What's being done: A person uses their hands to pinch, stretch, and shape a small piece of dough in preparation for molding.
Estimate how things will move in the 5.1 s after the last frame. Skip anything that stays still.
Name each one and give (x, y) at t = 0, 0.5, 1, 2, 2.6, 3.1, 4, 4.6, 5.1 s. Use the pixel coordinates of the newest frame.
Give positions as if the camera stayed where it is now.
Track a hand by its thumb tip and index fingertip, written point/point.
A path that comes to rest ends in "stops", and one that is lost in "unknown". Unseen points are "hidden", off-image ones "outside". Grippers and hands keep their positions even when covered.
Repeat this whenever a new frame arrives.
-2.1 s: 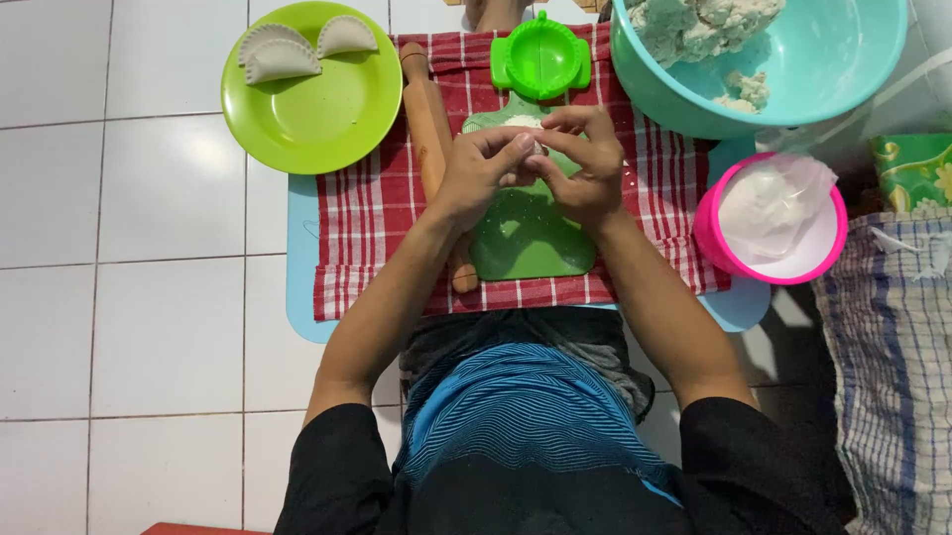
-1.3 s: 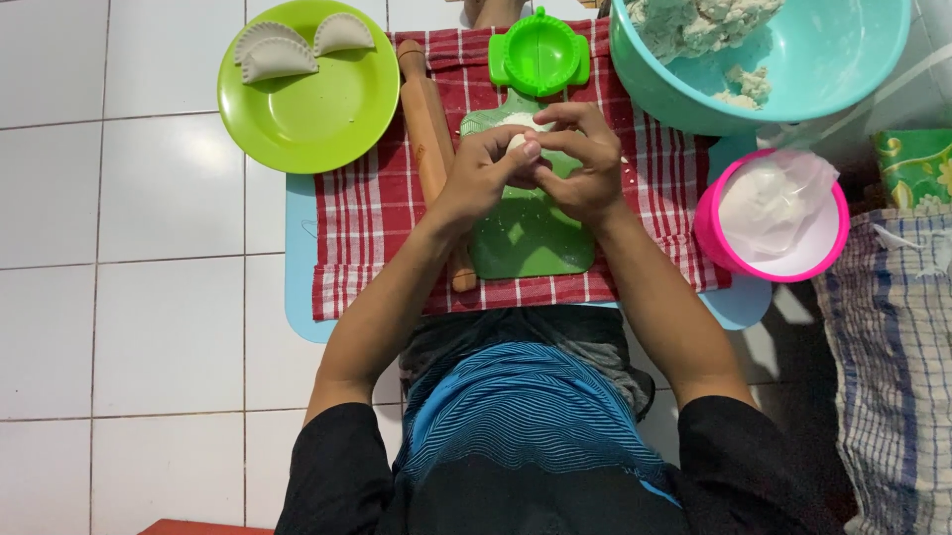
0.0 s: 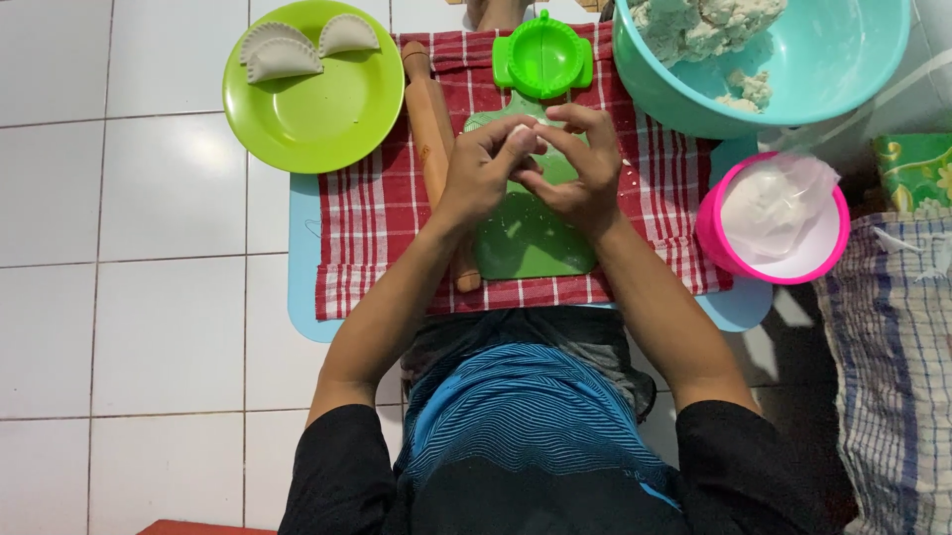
small piece of white dough: (528, 143) (507, 133) (520, 142) (546, 146) (538, 150) (539, 165) (543, 148) (536, 149) (539, 155)
left hand: (522, 127)/(538, 119) (519, 124)/(519, 113) (539, 135)/(537, 116) (541, 156)/(543, 145) (534, 140)/(548, 122) (539, 151)/(542, 141) (537, 148)/(537, 133) (534, 137)/(542, 127) (539, 147)/(539, 143)
right hand: (510, 161)/(534, 128) (526, 165)/(550, 117) (528, 154)/(526, 119) (544, 150)/(542, 147) (544, 148)/(545, 139) (541, 151)/(545, 155) (542, 152)/(545, 141) (536, 158)/(545, 133) (533, 163)/(539, 162)

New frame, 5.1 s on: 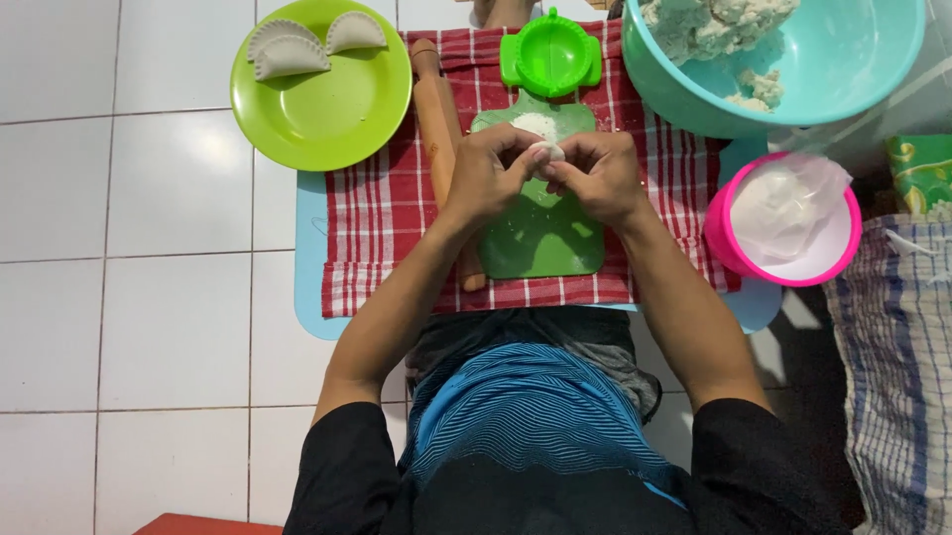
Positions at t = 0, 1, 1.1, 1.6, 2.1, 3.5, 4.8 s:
left hand: (546, 147)/(547, 142) (544, 154)/(544, 157) (541, 156)/(542, 161) (543, 140)/(547, 143) (543, 151)/(540, 158) (540, 148)/(536, 161) (547, 155)/(544, 163)
right hand: (540, 163)/(546, 162) (542, 139)/(543, 157) (540, 140)/(541, 155) (555, 127)/(543, 136) (550, 140)/(549, 140) (548, 146)/(549, 137) (541, 173)/(553, 190)

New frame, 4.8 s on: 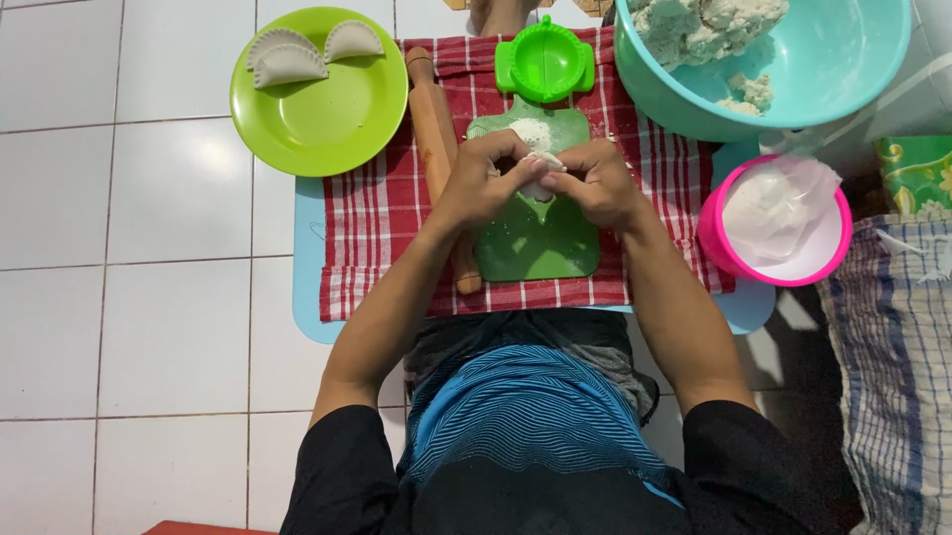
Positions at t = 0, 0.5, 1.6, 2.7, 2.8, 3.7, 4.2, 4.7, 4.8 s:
small piece of white dough: (541, 174) (541, 175) (541, 161) (545, 151) (549, 152) (535, 150) (543, 144) (553, 141) (548, 137)
left hand: (542, 159)/(539, 167) (544, 156)/(544, 162) (542, 147)/(543, 145) (538, 142)/(536, 160) (539, 144)/(537, 161) (538, 150)/(539, 140) (542, 154)/(538, 135) (544, 157)/(546, 142) (544, 152)/(541, 136)
right hand: (537, 177)/(549, 193) (536, 175)/(543, 193) (547, 151)/(547, 164) (543, 157)/(551, 173) (545, 156)/(550, 168) (560, 150)/(545, 142) (544, 155)/(549, 137) (544, 143)/(554, 127) (540, 140)/(553, 125)

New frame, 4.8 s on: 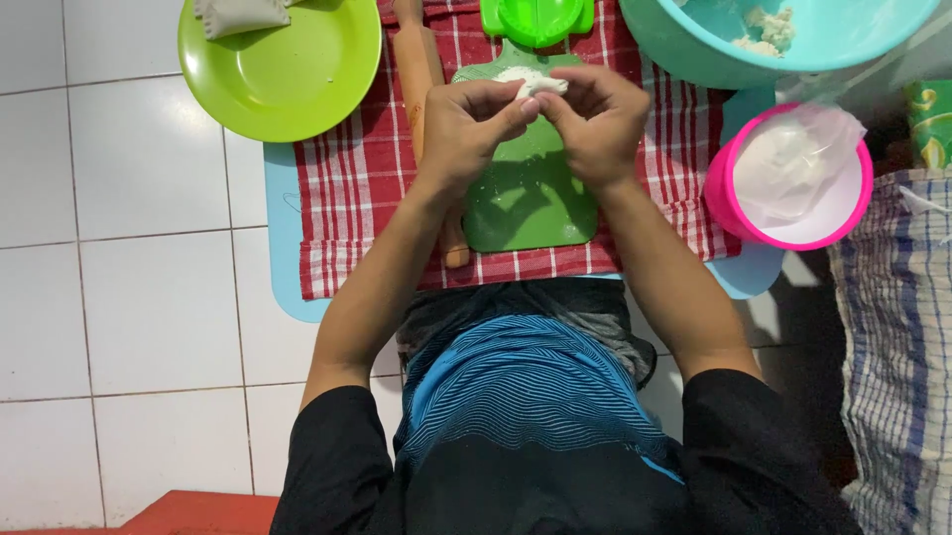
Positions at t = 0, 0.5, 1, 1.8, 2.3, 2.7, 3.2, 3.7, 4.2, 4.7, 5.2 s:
small piece of white dough: (541, 88) (526, 90) (525, 97) (523, 103) (519, 107) (519, 100) (522, 102) (523, 100) (535, 111) (510, 124) (475, 143)
left hand: (536, 106)/(534, 87) (512, 99)/(529, 119) (532, 100)/(530, 89) (520, 90)/(528, 80) (519, 94)/(526, 97) (512, 87)/(508, 96) (512, 89)/(506, 98) (527, 95)/(533, 84) (532, 106)/(525, 111) (503, 83)/(522, 97) (470, 51)/(474, 117)
right hand: (532, 92)/(546, 73) (515, 107)/(535, 73) (517, 111)/(536, 76) (517, 126)/(530, 82) (513, 125)/(533, 96) (520, 115)/(531, 89) (518, 108)/(526, 85) (516, 108)/(529, 63) (524, 103)/(517, 81) (500, 129)/(506, 100) (509, 135)/(534, 66)

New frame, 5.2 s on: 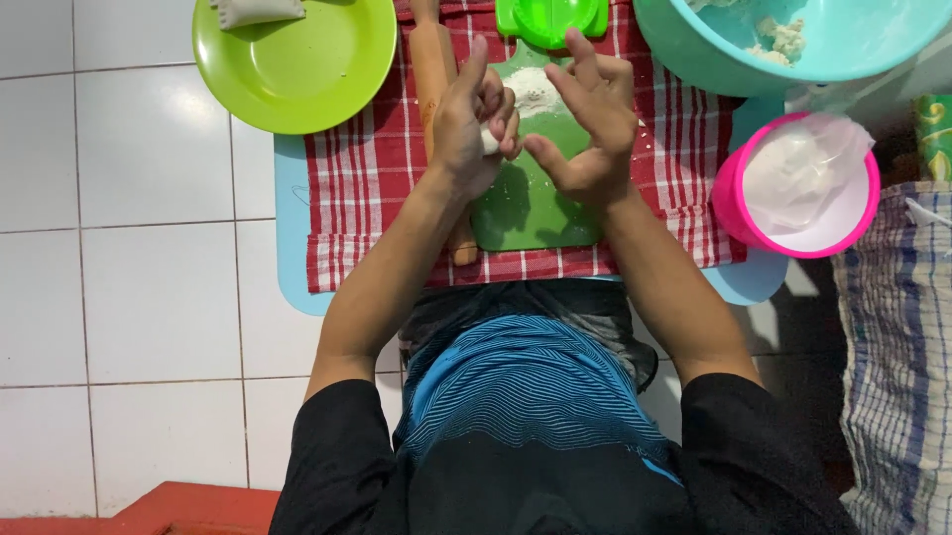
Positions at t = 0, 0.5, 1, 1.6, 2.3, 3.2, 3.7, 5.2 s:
small piece of white dough: (489, 140) (488, 128) (487, 117) hidden hidden (582, 64) hidden hidden
left hand: (488, 48)/(489, 114) (484, 51)/(482, 116) (469, 42)/(487, 70) (487, 24)/(560, 23) (514, 69)/(519, 51) (530, 95)/(529, 85) (533, 97)/(529, 92) (520, 92)/(529, 89)
right hand: (522, 133)/(550, 65) (527, 123)/(539, 77) (520, 125)/(529, 90) (518, 84)/(522, 39) (540, 76)/(525, 78) (568, 59)/(553, 44) (590, 55)/(578, 115) (502, 137)/(542, 63)

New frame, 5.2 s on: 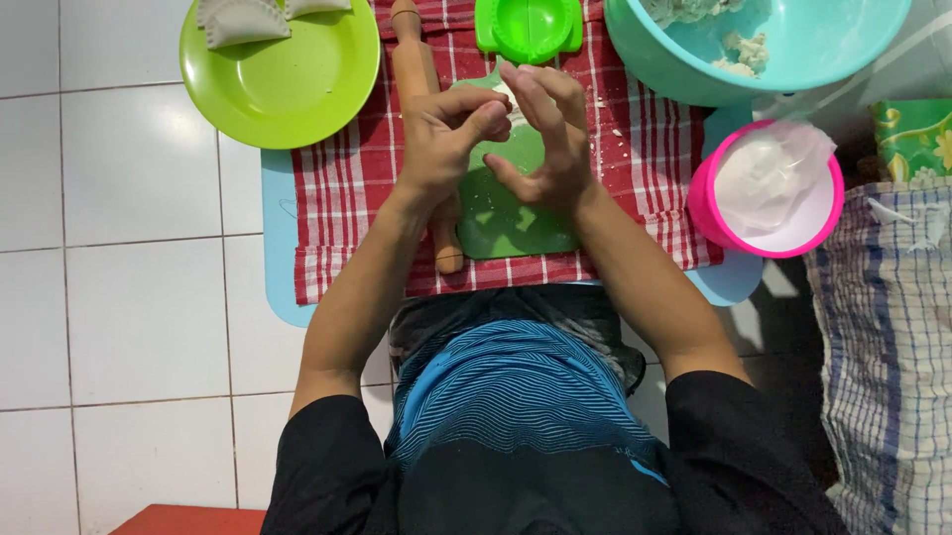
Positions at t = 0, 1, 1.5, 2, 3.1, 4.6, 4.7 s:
small piece of white dough: hidden hidden (454, 111) (476, 128) (472, 123) (450, 140) (464, 125)
left hand: (499, 107)/(508, 103) (432, 78)/(454, 135) (436, 68)/(482, 91) (478, 83)/(481, 72) (475, 91)/(489, 72) (452, 101)/(462, 133) (474, 141)/(470, 117)
right hand: (483, 149)/(518, 79) (520, 121)/(529, 73) (518, 119)/(528, 75) (518, 117)/(524, 79) (510, 127)/(516, 86) (512, 118)/(519, 88) (512, 118)/(519, 88)

